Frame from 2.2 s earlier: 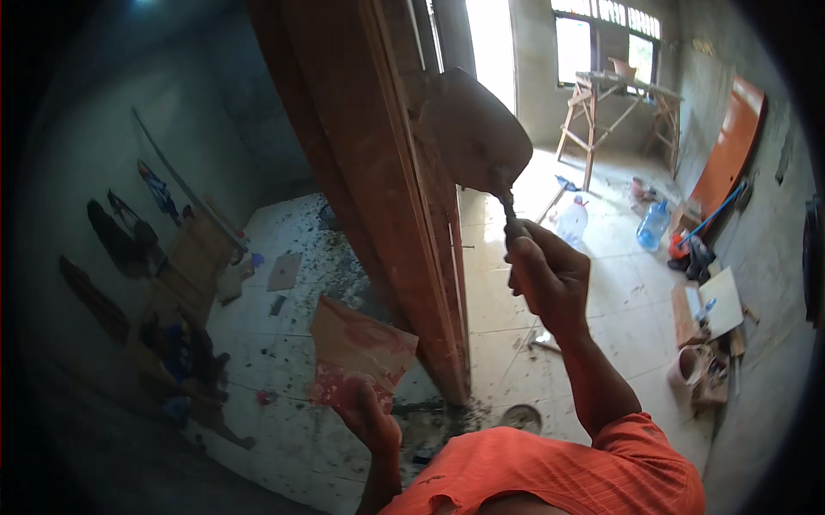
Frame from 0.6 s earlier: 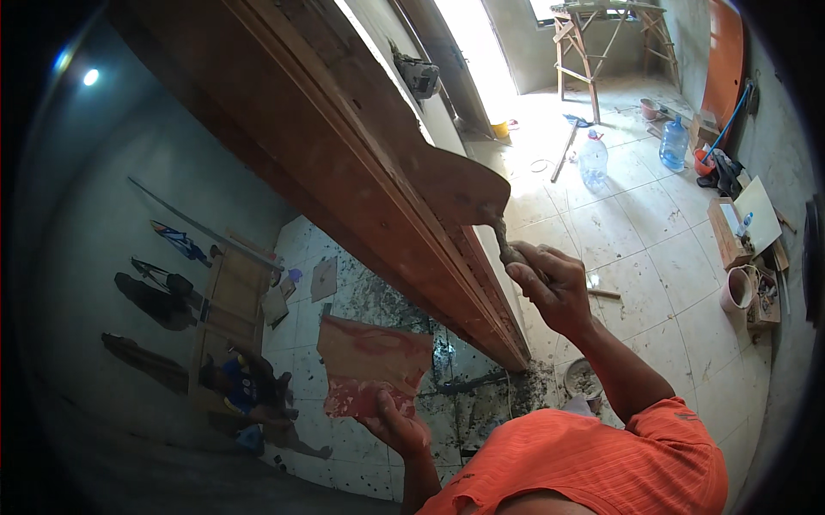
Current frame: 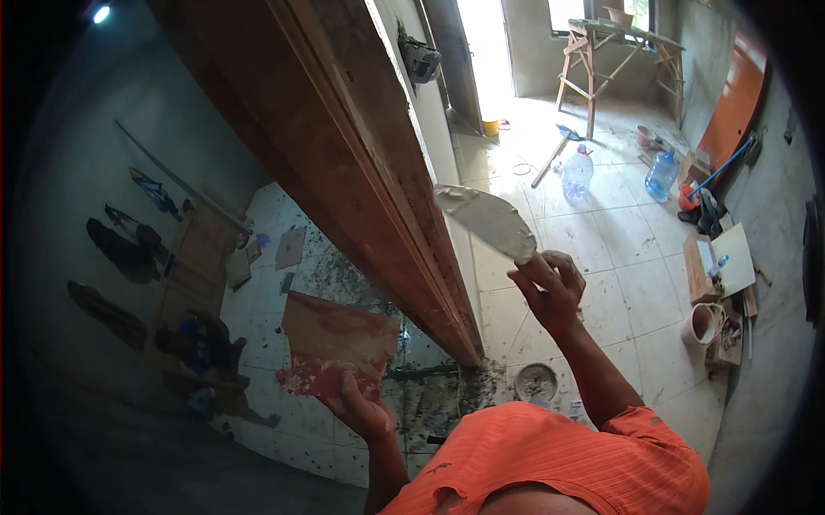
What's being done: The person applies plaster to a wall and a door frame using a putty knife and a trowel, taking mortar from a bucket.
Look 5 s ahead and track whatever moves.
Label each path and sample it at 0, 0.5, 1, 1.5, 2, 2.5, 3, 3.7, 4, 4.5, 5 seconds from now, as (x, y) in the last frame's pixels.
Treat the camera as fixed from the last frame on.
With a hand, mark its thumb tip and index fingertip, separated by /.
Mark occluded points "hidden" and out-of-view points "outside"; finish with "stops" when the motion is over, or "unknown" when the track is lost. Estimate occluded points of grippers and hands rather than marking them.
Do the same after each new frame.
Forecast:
metal mortar trowel: (490, 221) (468, 145) (515, 99) (472, 144) (527, 119) (454, 336) (447, 314) (404, 321) (428, 311) (416, 306) (452, 206)
red mortar-smeared tile piece: (335, 346) (340, 355) (344, 349) (338, 345) (348, 349) (393, 370) (305, 350) (347, 348) (310, 355) (344, 360) (385, 337)
left hand: (348, 377)/(316, 362) (353, 387)/(318, 378) (348, 381)/(323, 369) (345, 378)/(319, 364) (347, 384)/(326, 365) (368, 389)/(362, 366) (324, 379)/(292, 376) (400, 382)/(350, 363) (345, 392)/(322, 382) (382, 402)/(351, 395) (402, 386)/(376, 369)
right hand: (517, 273)/(528, 253) (523, 170)/(530, 156) (544, 161)/(556, 138) (491, 213)/(504, 187) (520, 218)/(524, 205) (514, 320)/(516, 332) (500, 346)/(493, 331) (470, 339)/(463, 328) (484, 336)/(481, 325) (477, 326)/(468, 316) (517, 290)/(514, 255)

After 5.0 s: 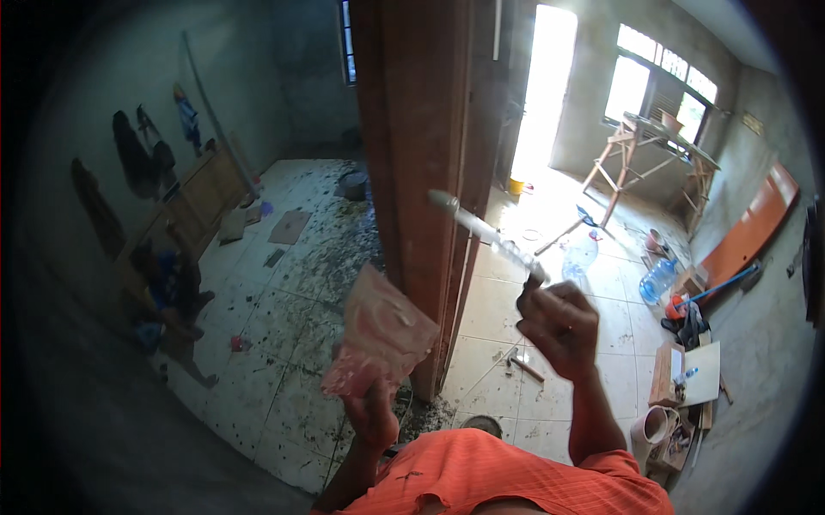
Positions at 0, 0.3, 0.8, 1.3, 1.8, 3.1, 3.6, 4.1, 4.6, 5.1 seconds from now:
metal mortar trowel: (492, 236) (536, 225) (522, 216) (536, 214) (499, 213) (532, 122) (526, 123) (498, 233) (504, 189) (489, 351)
red mortar-smeared tile piece: (380, 333) (362, 340) (371, 337) (368, 331) (350, 339) (341, 339) (343, 336) (346, 342) (346, 344) (339, 366)
left hand: (379, 385)/(360, 360) (363, 382)/(332, 356) (371, 379)/(343, 356) (365, 374)/(335, 348) (349, 377)/(318, 350) (341, 379)/(309, 351) (345, 377)/(316, 347) (346, 380)/(314, 348) (349, 379)/(318, 346) (329, 381)/(327, 374)
right hand: (522, 327)/(531, 294) (583, 313)/(583, 277) (585, 282)/(580, 259) (551, 313)/(554, 288) (493, 301)/(503, 278) (541, 230)/(543, 206) (528, 236)/(535, 207) (511, 313)/(517, 291) (509, 284)/(519, 257) (498, 398)/(506, 390)

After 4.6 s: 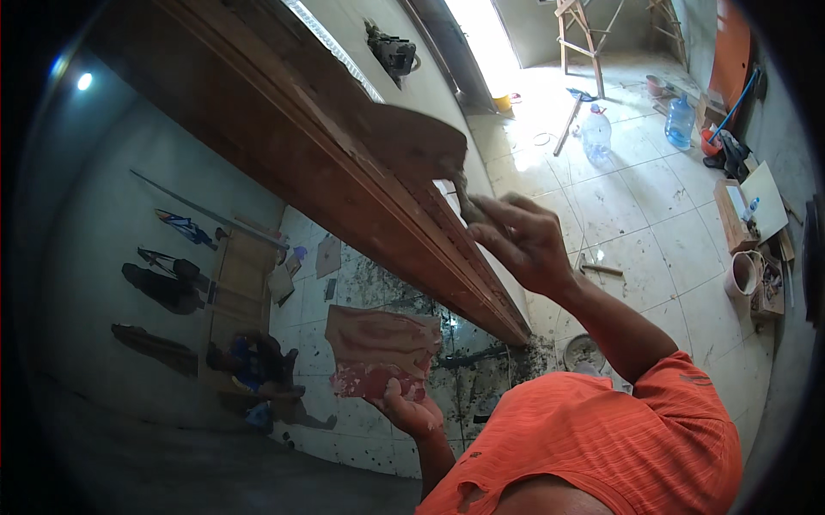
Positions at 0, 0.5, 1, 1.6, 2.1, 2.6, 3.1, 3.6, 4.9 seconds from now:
metal mortar trowel: (418, 143) (529, 288) (595, 350) (583, 373) (568, 365) (562, 374) (557, 367) (652, 335) (638, 249)
red mortar-smeared tile piece: (382, 353) (400, 368) (460, 380) (457, 402) (459, 406) (493, 389) (511, 343) (526, 351) (521, 305)
left hand: (396, 383)/(361, 365) (397, 386)/(394, 380) (443, 389)/(443, 386) (439, 408)/(442, 405) (442, 411)/(445, 407) (481, 390)/(483, 390) (483, 344)/(497, 326) (489, 365)/(503, 325) (505, 353)/(486, 321)
right hand: (478, 233)/(479, 196) (557, 333)/(564, 319) (591, 378)/(600, 387) (578, 381)/(584, 396) (569, 375)/(571, 386) (573, 393)/(578, 400) (577, 394)/(589, 376) (662, 376)/(674, 360) (703, 342)/(690, 322)

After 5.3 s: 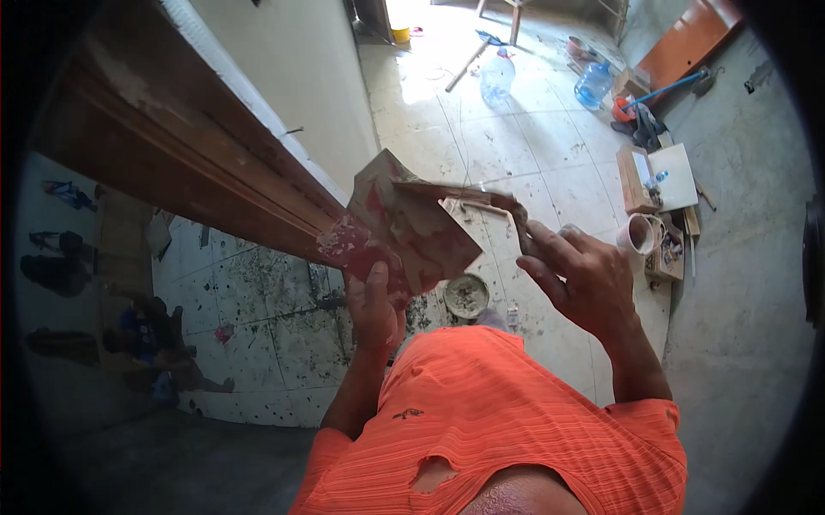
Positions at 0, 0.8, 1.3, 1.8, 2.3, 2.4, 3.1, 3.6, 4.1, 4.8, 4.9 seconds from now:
metal mortar trowel: (467, 197) outside outside outside (321, 233) (322, 247) (356, 146) hidden hidden outside outside
red mortar-smeared tile piece: (397, 232) (324, 285) (304, 288) (286, 292) (281, 294) (293, 286) (327, 267) (301, 266) (297, 263) (293, 269) (291, 271)
left hand: (379, 264)/(369, 242) (319, 319)/(306, 302) (297, 325)/(286, 306) (286, 327)/(272, 313) (280, 332)/(264, 314) (290, 324)/(274, 305) (305, 310)/(295, 278) (295, 306)/(277, 283) (290, 302)/(273, 281) (284, 306)/(271, 288) (284, 306)/(271, 289)
right hand: (527, 262)/(534, 232) (356, 97)/(344, 72) (314, 19)/(324, 13) (303, 42)/(317, 27) (424, 283)/(419, 247) (425, 290)/(412, 248) (420, 167)/(423, 136) outside outside (253, 36)/(277, 27) (272, 77)/(292, 59)

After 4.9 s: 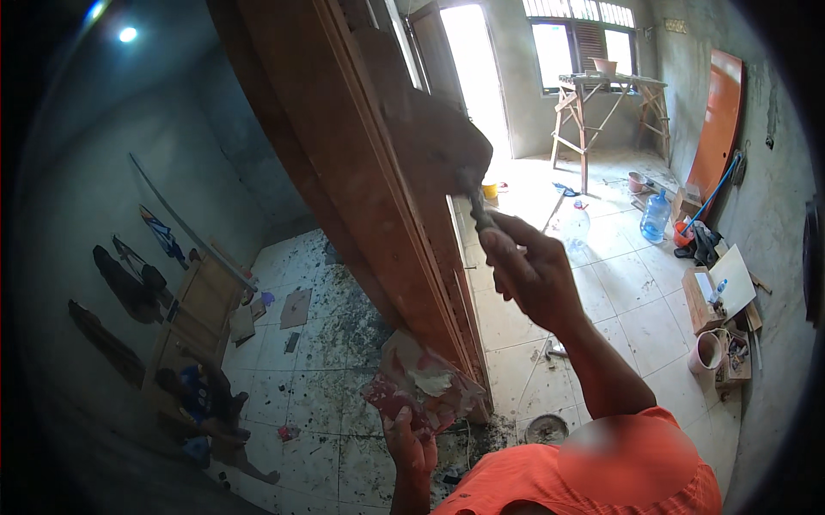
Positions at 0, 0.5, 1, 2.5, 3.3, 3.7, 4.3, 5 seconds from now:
metal mortar trowel: (442, 144) (489, 282) (468, 364) (412, 23) (397, 4) (404, 48) (438, 119) (410, 96)
red mortar-smeared tile piece: (421, 385) (410, 395) (413, 392) (425, 379) (380, 382) (375, 381) (378, 385) (375, 390)
left hand: (409, 412)/(398, 397) (399, 421)/(385, 404) (399, 415)/(388, 395) (410, 409)/(404, 389) (361, 409)/(356, 383) (355, 407)/(348, 383) (364, 414)/(357, 390) (360, 417)/(350, 391)
right hand: (488, 236)/(482, 222) (524, 338)/(520, 325) (548, 374)/(538, 355) (484, 103)/(461, 111) (461, 83)/(449, 90) (455, 141)/(445, 143) (492, 227)/(478, 220) (454, 183)/(447, 173)

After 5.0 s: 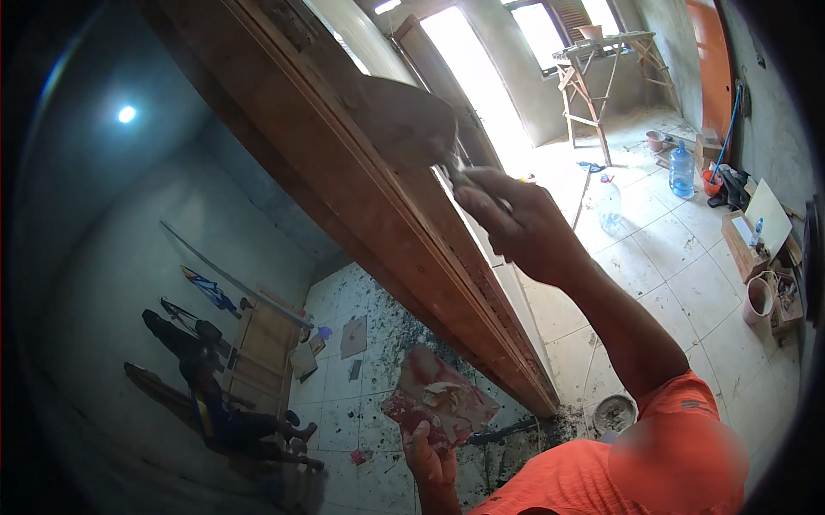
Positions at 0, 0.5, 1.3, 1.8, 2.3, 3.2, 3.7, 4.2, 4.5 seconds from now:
metal mortar trowel: (407, 124) (478, 243) (529, 378) (535, 359) (501, 323) (328, 26) (336, 6) (317, 28) (326, 18)
red mortar-smeared tile piece: (437, 399) (444, 398) (490, 413) (411, 380) (424, 355) (442, 346) (437, 347) (429, 367) (428, 368)
left hand: (425, 427)/(413, 404) (434, 426)/(422, 406) (462, 429)/(459, 408) (419, 413)/(395, 401) (459, 402)/(442, 379) (450, 389)/(432, 370) (445, 390)/(434, 370) (431, 405)/(415, 385) (432, 408)/(413, 385)
right hand: (466, 195)/(460, 185) (528, 306)/(524, 285) (590, 344)/(591, 366) (582, 373)/(583, 354) (559, 313)/(555, 293) (404, 57)/(403, 74) (419, 65)/(413, 70) (386, 78)/(386, 77) (400, 62)/(403, 70)

